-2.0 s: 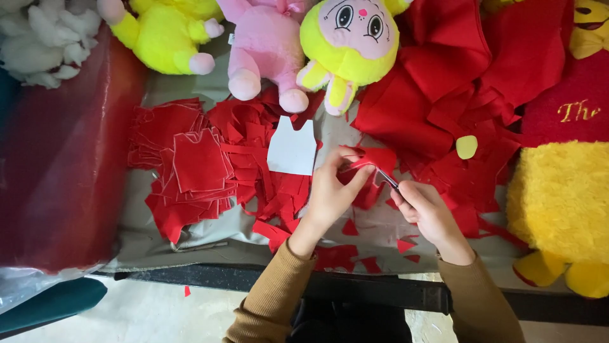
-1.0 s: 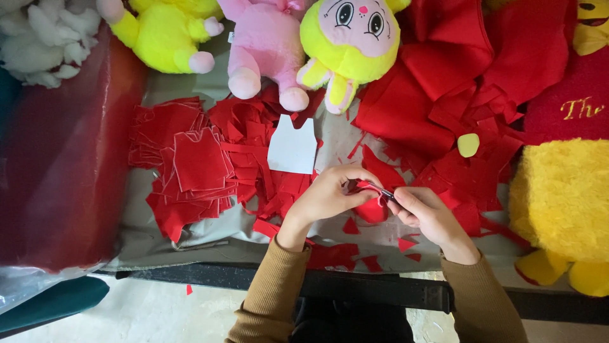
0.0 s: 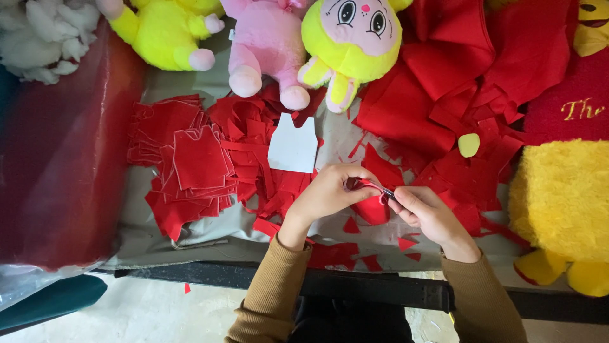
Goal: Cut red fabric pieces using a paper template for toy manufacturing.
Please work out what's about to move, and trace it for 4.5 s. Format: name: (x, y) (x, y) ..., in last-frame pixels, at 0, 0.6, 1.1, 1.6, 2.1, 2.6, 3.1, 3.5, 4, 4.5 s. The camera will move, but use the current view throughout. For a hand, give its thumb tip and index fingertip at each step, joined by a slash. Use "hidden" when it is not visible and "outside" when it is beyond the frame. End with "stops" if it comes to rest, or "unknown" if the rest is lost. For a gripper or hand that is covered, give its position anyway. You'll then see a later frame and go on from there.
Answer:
black-handled thread snips: (387, 192) (384, 193) (382, 196) (380, 198) (380, 197) (425, 168) (426, 166) (438, 162) (450, 163) (458, 159)
red vest-shaped fabric piece: (372, 200) (371, 204) (368, 209) (369, 211) (367, 212) (378, 179) (374, 164) (378, 168) (389, 165) (397, 158)
red fabric offcut with pointed tail: hidden hidden hidden hidden hidden hidden (376, 120) (359, 119) stops
left hand: (379, 196)/(383, 186) (379, 199)/(384, 188) (376, 201)/(379, 192) (378, 206)/(380, 197) (375, 205)/(377, 198) (376, 167)/(371, 143) (359, 161)/(332, 119) (339, 145)/(327, 120) (334, 145)/(326, 124) (353, 152)/(339, 127)
right hand: (396, 190)/(395, 214) (392, 192)/(400, 217) (392, 195)/(399, 221) (389, 196)/(396, 223) (389, 194)/(400, 222) (432, 167)/(417, 186) (396, 184)/(411, 174) (405, 180)/(425, 175) (414, 178)/(435, 175) (421, 168)/(442, 168)

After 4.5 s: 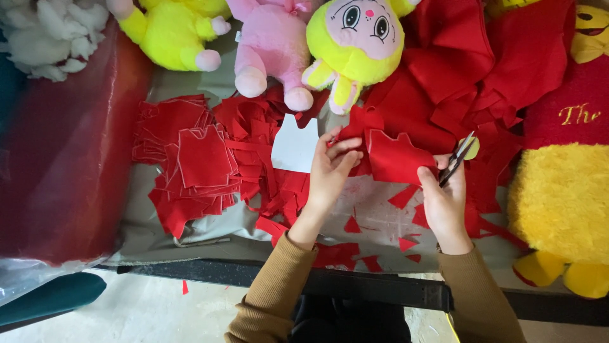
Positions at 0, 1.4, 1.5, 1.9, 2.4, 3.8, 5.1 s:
black-handled thread snips: (455, 161) (382, 178) (383, 178) (385, 177) (418, 170) (441, 162) (453, 173)
red vest-shaped fabric piece: (396, 159) (368, 163) (368, 163) (370, 163) (375, 164) (371, 198) (382, 153)
red fabric offcut with pointed tail: (358, 125) (375, 137) (375, 137) (378, 138) (337, 135) stops
left hand: (353, 153)/(340, 129) (370, 158)/(361, 145) (371, 159)/(362, 146) (372, 160)/(363, 147) (355, 155)/(325, 135) (377, 179)/(381, 172) (389, 171)/(395, 181)
right hand: (419, 169)/(439, 170) (388, 186)/(372, 188) (390, 185)/(374, 187) (391, 183)/(376, 187) (424, 172)/(406, 177) (403, 175)/(424, 172) (413, 173)/(434, 180)

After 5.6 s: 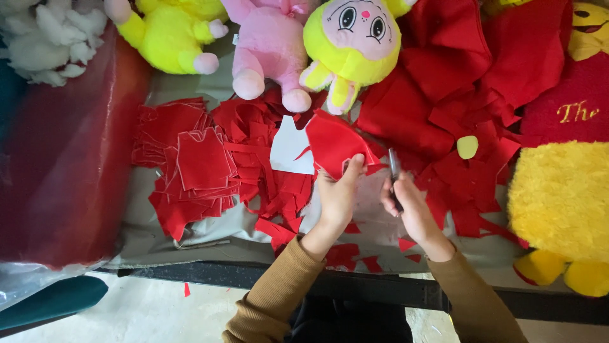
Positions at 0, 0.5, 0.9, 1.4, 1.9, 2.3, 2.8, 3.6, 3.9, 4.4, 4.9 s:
black-handled thread snips: (394, 175) (373, 183) (391, 178) (386, 180) (393, 180) (393, 179) (392, 178) (393, 177) (398, 177) stops
red vest-shaped fabric piece: (338, 143) (330, 142) (351, 144) (352, 152) (360, 155) (360, 155) (359, 156) (361, 158) (363, 161) stops
left hand: (364, 151)/(357, 152) (357, 153)/(347, 151) (379, 165)/(366, 156) (374, 163)/(360, 151) (386, 172)/(372, 159) (385, 173)/(370, 158) (384, 172)/(368, 156) (384, 174)/(367, 157) (387, 179)/(374, 163) (391, 182)/(383, 164) (388, 180)/(379, 161)
right hand: (397, 183)/(385, 189) (381, 189)/(372, 206) (398, 175)/(385, 203) (392, 182)/(375, 193) (398, 182)/(386, 192) (397, 182)/(388, 192) (397, 181)/(390, 194) (397, 180)/(390, 193) (401, 180)/(393, 192) (405, 178)/(401, 195) (405, 180)/(399, 193)

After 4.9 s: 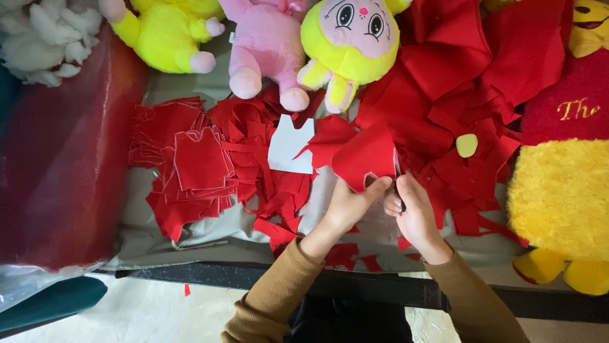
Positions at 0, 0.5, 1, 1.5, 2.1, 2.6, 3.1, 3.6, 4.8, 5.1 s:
black-handled thread snips: (399, 174) (399, 175) (400, 174) (400, 172) (402, 170) (411, 175) (413, 174) (392, 179) stops
red vest-shaped fabric piece: (364, 156) (367, 157) (369, 161) (370, 165) (373, 167) (359, 159) (364, 162) (341, 154) (347, 160) (349, 161)
left hand: (386, 178)/(377, 160) (384, 184)/(378, 168) (392, 186)/(388, 176) (395, 189)/(389, 177) (394, 191)/(388, 177) (384, 176)/(374, 164) (385, 184)/(377, 169) (369, 167)/(352, 156) (372, 176)/(355, 161) (375, 177)/(358, 163)
right hand: (403, 178)/(397, 191) (402, 179)/(390, 179) (405, 178)/(396, 182) (406, 179)/(400, 183) (409, 179)/(402, 185) (419, 171)/(400, 172) (394, 179)/(394, 175) (398, 183)/(383, 187) (394, 186)/(380, 202) (394, 184)/(380, 198)

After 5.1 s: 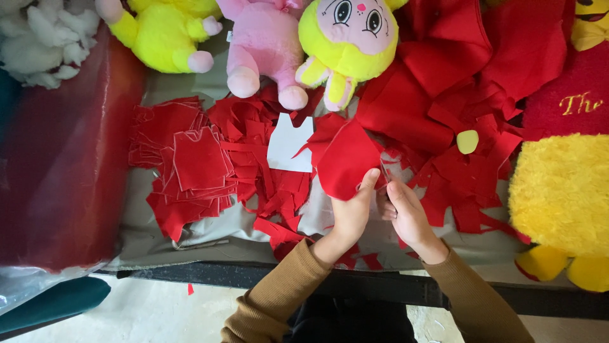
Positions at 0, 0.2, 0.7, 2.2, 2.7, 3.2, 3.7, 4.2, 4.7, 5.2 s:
left hand: (375, 175)/(358, 161) (369, 170)/(351, 158) (378, 173)/(360, 162) (382, 175)/(366, 166) (369, 165)/(348, 154) (375, 169)/(359, 157) (377, 171)/(366, 163) stops

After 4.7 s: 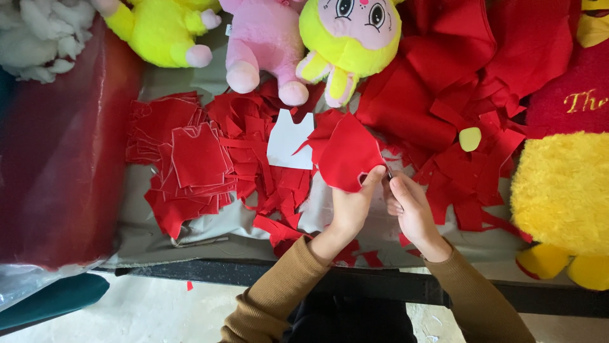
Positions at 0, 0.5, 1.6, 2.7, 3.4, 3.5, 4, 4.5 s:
black-handled thread snips: (389, 174) (389, 175) (390, 174) (393, 173) (392, 172) (392, 172) (396, 175) (419, 173)
right hand: (394, 177)/(386, 193) (394, 177)/(389, 195) (391, 176)/(385, 186) (395, 178)/(387, 186) (395, 178)/(386, 188) (395, 178)/(387, 187) (403, 174)/(396, 190) (423, 170)/(402, 172)

